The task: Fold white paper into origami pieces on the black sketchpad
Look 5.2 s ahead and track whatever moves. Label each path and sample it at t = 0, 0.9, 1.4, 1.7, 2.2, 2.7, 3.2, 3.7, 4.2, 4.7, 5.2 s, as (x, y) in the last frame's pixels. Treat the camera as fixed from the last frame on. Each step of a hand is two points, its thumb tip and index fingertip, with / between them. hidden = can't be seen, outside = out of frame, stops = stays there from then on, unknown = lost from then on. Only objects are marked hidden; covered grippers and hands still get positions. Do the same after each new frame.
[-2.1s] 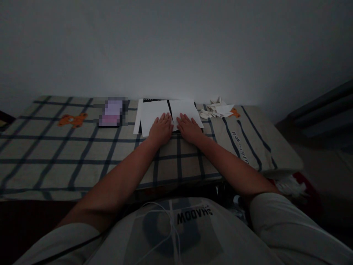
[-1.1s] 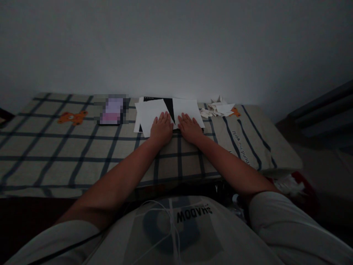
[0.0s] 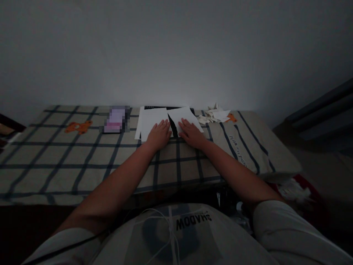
white paper sheet: (154, 121) (159, 117) (161, 124) (161, 124) (159, 118) (154, 120) (144, 125) (137, 129) (136, 123) (150, 128) hidden
white paper sheet: (184, 120) (185, 115) (166, 108) (165, 109) (183, 115) (181, 119) (183, 121) stops
black spiral sketchpad: (172, 124) (172, 124) (172, 124) (172, 124) (172, 124) (172, 124) (172, 124) (161, 130) (162, 125) (167, 121) (165, 125)
left hand: (170, 131)/(170, 123) (172, 127)/(169, 119) (167, 112)/(164, 109) (167, 113)/(162, 111) (167, 139)/(165, 126) (159, 135)/(161, 134) (157, 137)/(159, 130) (149, 135)/(154, 121) (138, 128)/(139, 111) (159, 138)/(164, 133) (162, 137)/(162, 135)
right hand: (179, 134)/(178, 123) (189, 115)/(186, 122) (174, 113)/(173, 116) (175, 115)/(177, 118) (183, 124)/(181, 123) (176, 135)/(178, 131) (167, 141)/(165, 135) (167, 138)/(167, 136) (173, 132)/(169, 128) (176, 130)/(173, 125) (168, 139)/(167, 137)

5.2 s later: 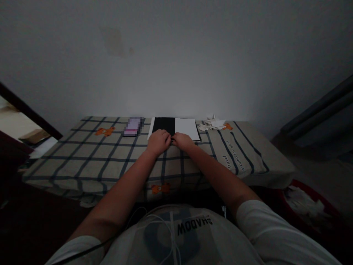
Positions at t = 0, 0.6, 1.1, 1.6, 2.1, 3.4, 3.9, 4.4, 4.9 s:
white paper sheet: (186, 129) (183, 126) (182, 129) (180, 128) (178, 122) (175, 120) stops
left hand: (170, 138)/(169, 137) (167, 138)/(168, 135) (176, 139)/(177, 135) (174, 137)/(176, 133) (173, 116)/(177, 119) (171, 118)/(170, 120) (172, 120)/(170, 121) (168, 118)/(166, 120) (164, 117)/(163, 119)
right hand: (174, 141)/(173, 140) (179, 138)/(177, 135) (181, 140)/(176, 138) (181, 141)/(180, 142) (182, 119)/(180, 120) (182, 122)/(182, 124) stops

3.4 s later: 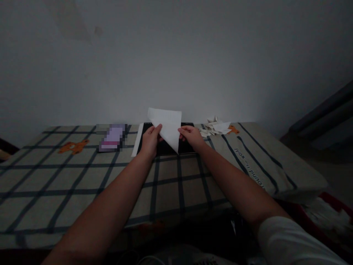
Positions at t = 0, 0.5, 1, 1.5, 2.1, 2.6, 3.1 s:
left hand: (162, 126)/(162, 127) (164, 127)/(162, 128) (158, 125)/(157, 128) (154, 124)/(152, 126) (152, 122)/(152, 125) (168, 130)/(167, 131) (170, 132)/(169, 133)

